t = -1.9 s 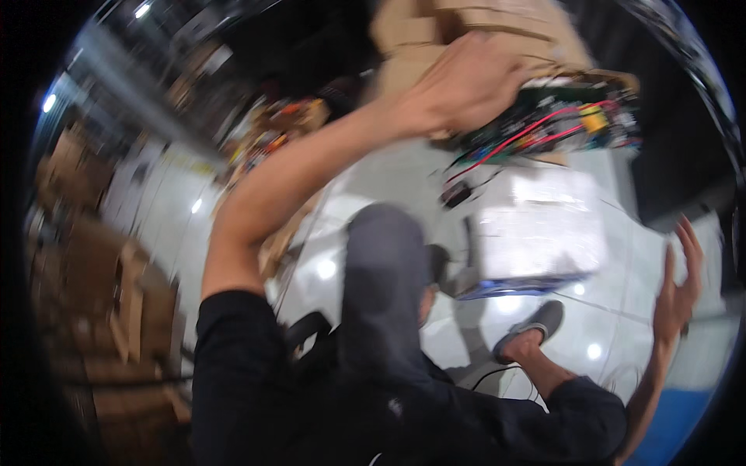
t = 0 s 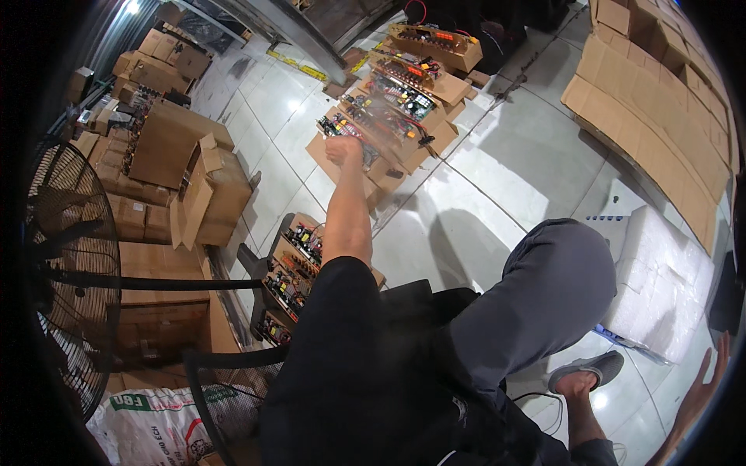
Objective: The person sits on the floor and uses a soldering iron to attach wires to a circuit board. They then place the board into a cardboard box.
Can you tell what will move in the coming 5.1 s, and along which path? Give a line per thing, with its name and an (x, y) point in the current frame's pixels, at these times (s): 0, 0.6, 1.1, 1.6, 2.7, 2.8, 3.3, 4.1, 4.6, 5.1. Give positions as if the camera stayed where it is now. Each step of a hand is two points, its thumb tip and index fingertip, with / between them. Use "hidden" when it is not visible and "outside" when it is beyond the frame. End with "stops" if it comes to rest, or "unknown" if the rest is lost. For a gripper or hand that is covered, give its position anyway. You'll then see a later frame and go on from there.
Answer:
left hand: (333, 137)/(340, 142) (342, 134)/(342, 140) (340, 111)/(343, 109) unknown

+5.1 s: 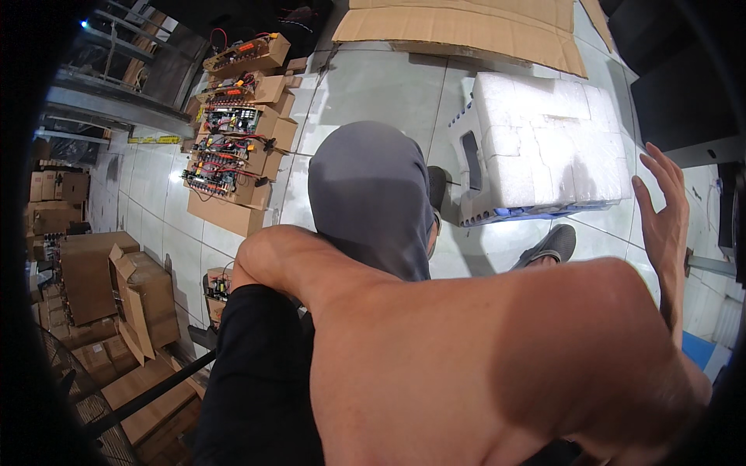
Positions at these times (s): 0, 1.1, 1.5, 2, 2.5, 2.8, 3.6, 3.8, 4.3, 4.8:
left hand: outside (538, 93)/(537, 86) (517, 145)/(521, 131) (486, 155)/(486, 137) (487, 157)/(479, 142) (489, 48)/(481, 43) outside outside unknown
right hand: (638, 180)/(641, 159) (625, 186)/(633, 164) (582, 214)/(593, 177) (575, 214)/(584, 170) (570, 199)/(575, 171) (579, 207)/(585, 184) (568, 179)/(589, 174) (564, 176)/(582, 170) (599, 136)/(610, 119) (605, 207)/(624, 110)

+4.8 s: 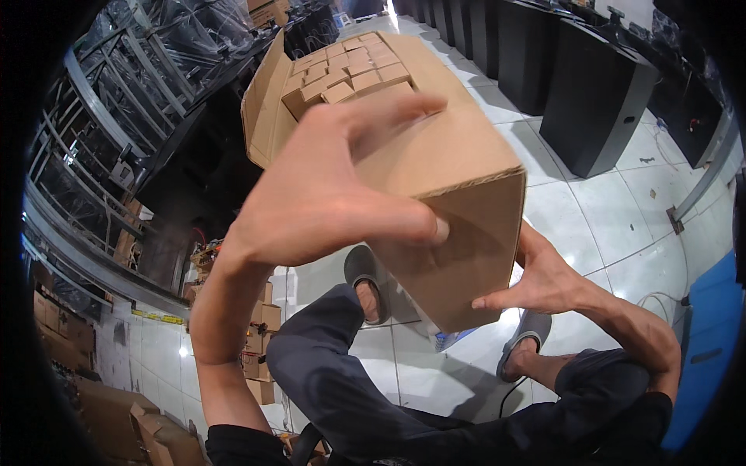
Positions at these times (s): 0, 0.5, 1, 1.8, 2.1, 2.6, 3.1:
small oblong cardboard box: (434, 210) (478, 219) (447, 253) (417, 299) (417, 304) (420, 303) (401, 303)
left hand: (428, 220)/(424, 101) (468, 259)/(444, 155) (435, 290)/(447, 213) (426, 303)/(458, 251) (419, 310)/(457, 264) (418, 310)/(451, 265) (411, 302)/(447, 256)
right hand: (477, 305)/(473, 215) (469, 309)/(461, 246) (499, 271)/(503, 208) (467, 306)/(472, 264) (490, 300)/(506, 288) (475, 310)/(474, 295) (542, 256)/(547, 251)

